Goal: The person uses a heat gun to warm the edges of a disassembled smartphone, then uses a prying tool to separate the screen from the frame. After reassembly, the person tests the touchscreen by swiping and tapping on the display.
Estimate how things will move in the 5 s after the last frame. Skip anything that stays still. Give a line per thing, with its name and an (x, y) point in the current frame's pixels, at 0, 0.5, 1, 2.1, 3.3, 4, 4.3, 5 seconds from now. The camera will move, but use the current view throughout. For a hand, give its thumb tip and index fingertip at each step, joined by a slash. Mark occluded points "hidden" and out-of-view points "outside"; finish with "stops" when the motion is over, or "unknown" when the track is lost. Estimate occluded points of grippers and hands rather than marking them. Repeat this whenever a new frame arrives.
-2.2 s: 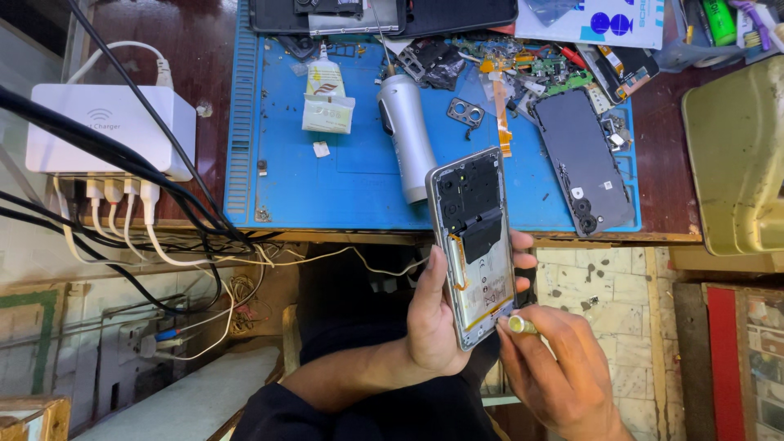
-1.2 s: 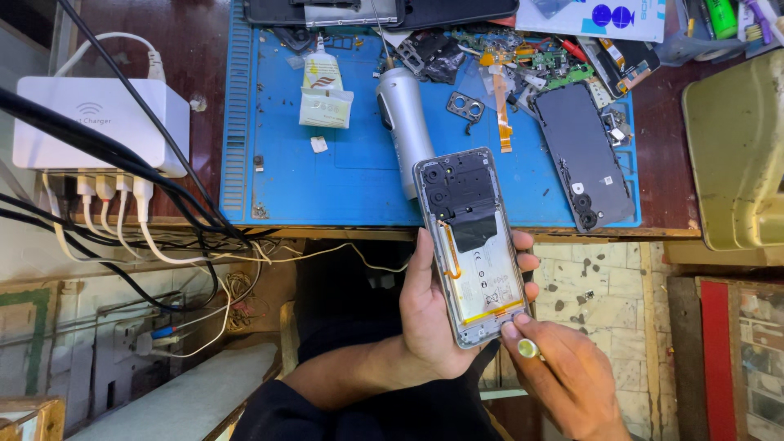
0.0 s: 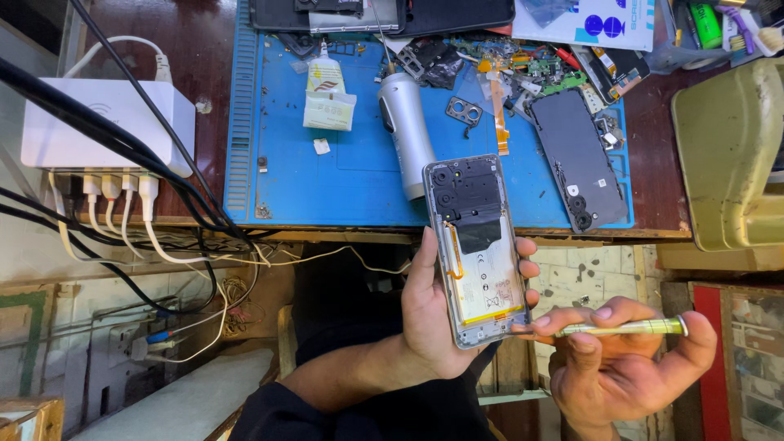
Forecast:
smartphone with back cover removed: (477, 251) (476, 251) (477, 249) (478, 251) (488, 258) (484, 258) (489, 257) (516, 271)
thin yellow-green screwdriver: (606, 328) (602, 350) (585, 363) (580, 353) (577, 361) (574, 360) (578, 359) outside
left hand: (423, 227)/(516, 235) (425, 229)/(509, 230) (424, 226)/(505, 228) (429, 225)/(513, 233) (438, 229)/(523, 248) (435, 232)/(512, 236) (441, 227)/(523, 242) (544, 314)/(516, 235)
right hand: (579, 333)/(677, 319) (601, 355)/(640, 319) (589, 367)/(579, 333) (574, 358)/(648, 346) (586, 375)/(616, 357) (607, 360)/(594, 347) (568, 365)/(625, 350) outside/(777, 5)

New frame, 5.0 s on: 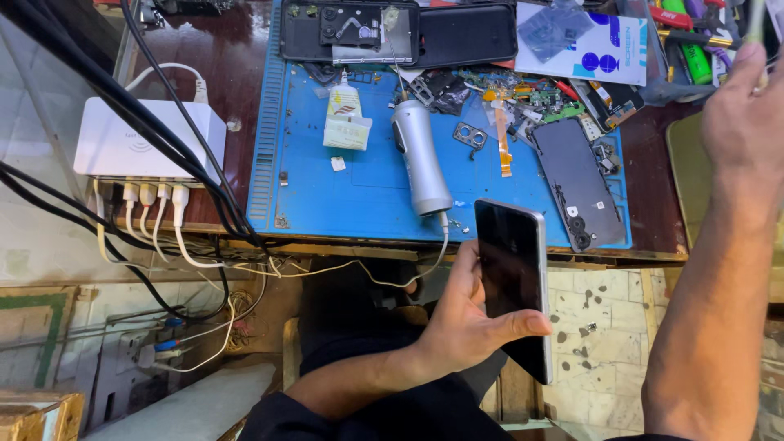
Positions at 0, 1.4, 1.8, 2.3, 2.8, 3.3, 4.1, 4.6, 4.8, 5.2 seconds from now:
smartphone with back cover removed: (513, 284) (469, 263) (449, 242) (433, 262) (367, 321) (334, 330) (308, 354) (351, 338) (406, 275) (494, 244)
silver cylindrical rotary tool: (420, 157) (420, 157) (420, 157) (420, 157) (368, 158) (392, 160) (232, 115) (257, 144) stops
left hand: (540, 324)/(514, 251) (414, 261)/(449, 215) (375, 254)/(431, 194) (420, 286)/(410, 215) (349, 373)/(344, 267) (296, 393)/(304, 280) (234, 431)/(268, 309) (295, 380)/(317, 281) (335, 289)/(383, 225) (415, 241)/(474, 197)
right hand: (760, 60)/(748, 50) (500, 292)/(509, 265) (486, 268)/(490, 239) (499, 191)/(509, 160) (376, 184)/(410, 114) (373, 184)/(394, 128) (237, 145)/(258, 93) (308, 109)/(311, 106) (499, 118)/(487, 111) (506, 319)/(493, 251)

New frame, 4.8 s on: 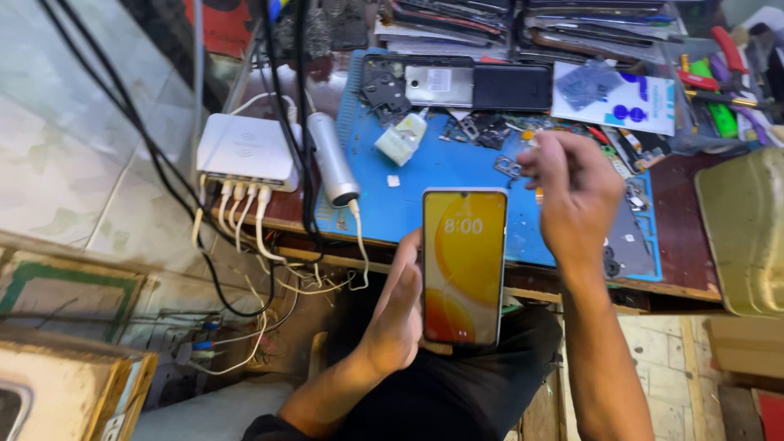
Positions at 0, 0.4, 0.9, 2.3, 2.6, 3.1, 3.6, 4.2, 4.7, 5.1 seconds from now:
smartphone with back cover removed: (463, 267) (540, 250) (525, 244) (546, 238) (538, 221) (539, 222) (541, 222) (539, 226) (528, 229) (529, 231)
left hand: (407, 267)/(442, 229) (474, 236)/(521, 212) (460, 225)/(509, 207) (500, 215)/(537, 206) (496, 199)/(539, 202) (504, 196)/(555, 196) (505, 197)/(554, 196) (503, 194)/(554, 200) (490, 197)/(552, 207) (491, 202)/(553, 210)
right hand: (548, 144)/(538, 139) (551, 315)/(538, 259) (544, 359)/(524, 296) (566, 287)/(576, 251) (572, 272)/(577, 238) (530, 332)/(543, 282) (584, 270)/(585, 219) (571, 276)/(575, 224) (601, 290)/(601, 241) (545, 333)/(543, 276)

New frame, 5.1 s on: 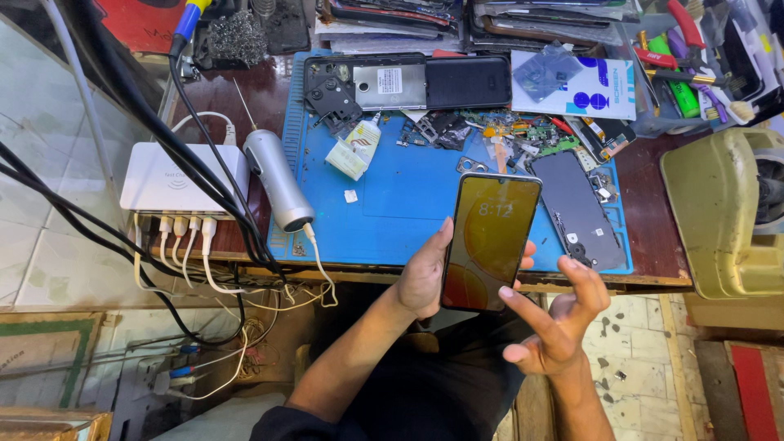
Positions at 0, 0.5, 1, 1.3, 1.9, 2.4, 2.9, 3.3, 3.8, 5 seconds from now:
right hand: (509, 356)/(507, 290) (518, 295)/(514, 226) (492, 344)/(484, 280) (528, 309)/(527, 249) (523, 250)/(545, 190) (513, 214)/(600, 149) (524, 260)/(530, 199) (539, 293)/(538, 215) (521, 359)/(518, 289) (501, 369)/(478, 323)

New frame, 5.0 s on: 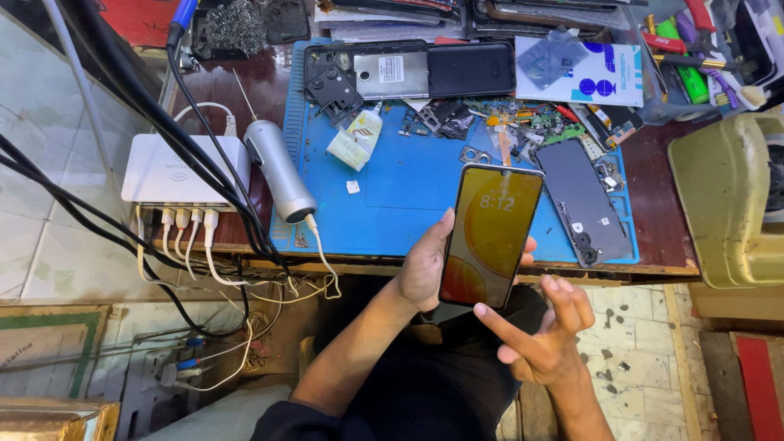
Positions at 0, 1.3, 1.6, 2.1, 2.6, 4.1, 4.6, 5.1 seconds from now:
smartphone with back cover removed: (490, 238) (492, 235) (496, 240) (494, 236) (496, 238) (487, 126) (485, 134) (485, 136)
left hand: (447, 207)/(514, 211) (451, 204)/(514, 216) (455, 209)/(511, 212) (454, 209)/(509, 210) (456, 208)/(520, 211) (469, 191)/(459, 124) (481, 190)/(465, 153) (488, 187)/(481, 156)
right hand: (503, 358)/(481, 312) (484, 344)/(466, 309) (518, 262)/(501, 219) (474, 302)/(527, 222) (556, 192)/(696, 130) (524, 141)/(496, 107) (538, 146)/(489, 117) (549, 145)/(492, 117)

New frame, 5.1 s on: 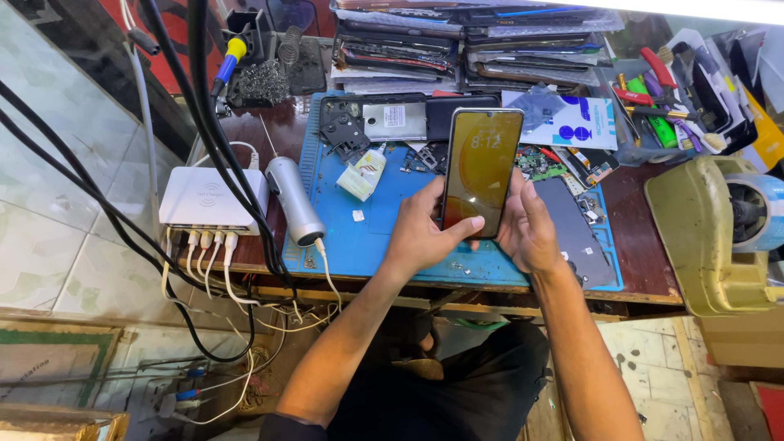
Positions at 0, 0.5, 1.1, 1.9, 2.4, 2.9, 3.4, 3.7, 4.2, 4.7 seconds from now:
smartphone with back cover removed: (479, 174) (480, 172) (459, 175) (460, 177) (460, 178) (459, 180) (450, 179) (457, 180) (455, 181) (461, 184)
left hand: (483, 217)/(476, 191) (444, 167)/(455, 199) (418, 167)/(456, 164) (416, 169)/(458, 166) (420, 169)/(462, 168) (418, 168)/(470, 166) (409, 171)/(443, 166) (415, 173)/(451, 169) (412, 173)/(448, 169) (418, 175)/(456, 170)
right hand: (533, 180)/(484, 158) (534, 181)/(486, 155) (468, 207)/(500, 166) (475, 214)/(491, 184) (478, 216)/(492, 188) (476, 217)/(489, 190) (481, 220)/(490, 211) (454, 232)/(474, 230) (450, 229)/(485, 208) (463, 154)/(509, 128)

